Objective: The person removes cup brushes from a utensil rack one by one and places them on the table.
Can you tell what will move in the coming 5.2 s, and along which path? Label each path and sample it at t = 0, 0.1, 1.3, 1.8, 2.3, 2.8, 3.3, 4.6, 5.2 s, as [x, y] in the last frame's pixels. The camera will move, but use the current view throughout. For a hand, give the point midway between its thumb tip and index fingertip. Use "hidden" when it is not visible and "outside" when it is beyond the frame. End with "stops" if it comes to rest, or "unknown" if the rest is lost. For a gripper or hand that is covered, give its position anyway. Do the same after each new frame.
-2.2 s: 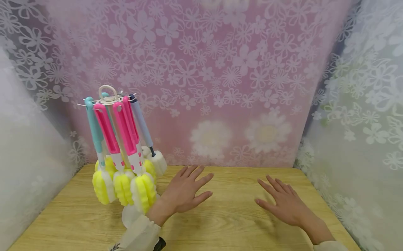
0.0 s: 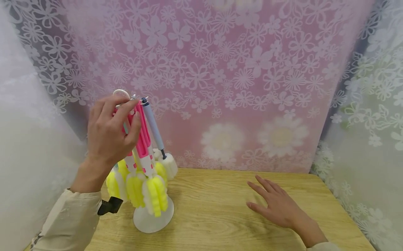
pink-handled yellow sponge brush: [150, 148] [150, 148] [150, 148] [150, 148] [150, 148] [149, 144] [156, 146] [200, 189] [198, 204]
left hand: [141, 108] [140, 108] [132, 108] [136, 109] [136, 107] [135, 106] [135, 107] [130, 107] [130, 107]
right hand: [252, 192] [252, 192] [193, 169] [166, 158] [153, 145] [151, 140] [157, 142] [202, 173] [202, 190]

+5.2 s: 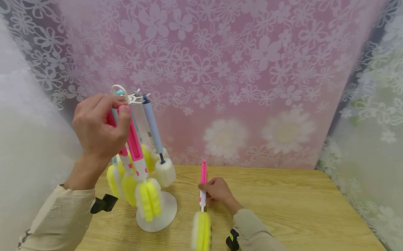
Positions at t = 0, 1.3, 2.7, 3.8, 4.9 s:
pink-handled yellow sponge brush: [203, 204] [198, 211] stops
blue-handled white sponge brush: [157, 142] [156, 145] [149, 154] [159, 148] hidden
white-handled white sponge brush: [147, 132] [164, 155] [152, 133] stops
teal-handled yellow sponge brush: hidden [139, 134] hidden [150, 136] [150, 136]
left hand: [128, 105] [126, 102] [123, 111] [123, 108] [122, 107]
right hand: [206, 188] [209, 190] [163, 156] [164, 148] unknown

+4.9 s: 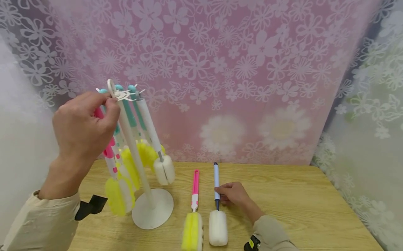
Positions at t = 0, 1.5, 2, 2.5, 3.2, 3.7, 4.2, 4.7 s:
white-handled white sponge brush: [154, 142] [154, 142] [149, 151] [147, 152] [144, 153] [153, 151] [210, 144] [242, 183]
teal-handled yellow sponge brush: [145, 132] [145, 132] [154, 141] [152, 147] stops
left hand: [114, 104] [113, 97] [115, 99] [122, 99] [121, 101] [119, 101] stops

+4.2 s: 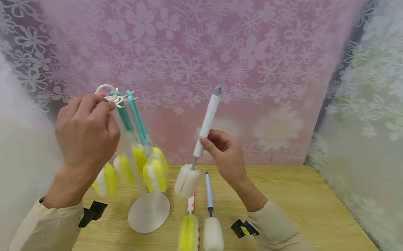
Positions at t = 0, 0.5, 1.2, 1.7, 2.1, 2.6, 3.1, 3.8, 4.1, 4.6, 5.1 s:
white-handled white sponge brush: [200, 145] [234, 182] [231, 207] [227, 209] stops
teal-handled yellow sponge brush: [146, 148] [146, 148] [146, 148] [146, 148] [146, 148] [143, 152] [137, 155] [135, 155] [130, 155] [130, 156] [165, 151]
left hand: [112, 107] [112, 108] [122, 104] [120, 105] [120, 106] [114, 108] [114, 106] [113, 109] [114, 110] [114, 110] [117, 109]
right hand: [206, 139] [239, 166] [233, 192] [229, 194] [228, 195] [234, 183] [198, 163] [137, 146] [134, 147] [133, 148] [170, 144]

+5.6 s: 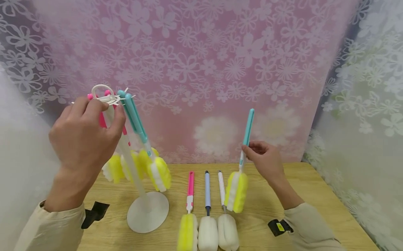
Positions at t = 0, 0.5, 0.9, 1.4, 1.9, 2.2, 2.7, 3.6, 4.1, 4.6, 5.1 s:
teal-handled yellow sponge brush: [242, 160] [251, 196] [245, 204] [242, 204] stops
teal-handled yellow sponge brush: [147, 144] [147, 144] [147, 144] [147, 144] [147, 144] [147, 144] [147, 146] [143, 152] [141, 151] [140, 150] [146, 153]
right hand: [246, 147] [251, 178] [246, 188] [243, 191] [243, 193] [248, 190] [245, 184] [189, 168] [142, 145] [140, 141] [147, 141]

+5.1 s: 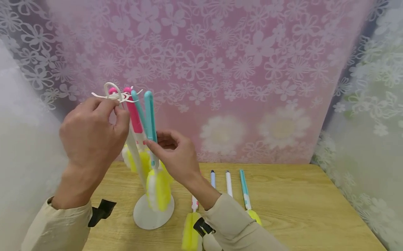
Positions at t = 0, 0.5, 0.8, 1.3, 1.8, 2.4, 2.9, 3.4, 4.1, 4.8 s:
teal-handled yellow sponge brush: [154, 151] [215, 148] [262, 158] [276, 199] [269, 206] [267, 206] stops
left hand: [122, 106] [120, 107] [120, 106] [120, 107] [120, 107] [120, 106] [119, 104] [111, 108] [123, 105] [123, 103]
right hand: [155, 139] [221, 133] [266, 139] [277, 177] [269, 189] [265, 191] [270, 189] [274, 183] [232, 165] [151, 141]

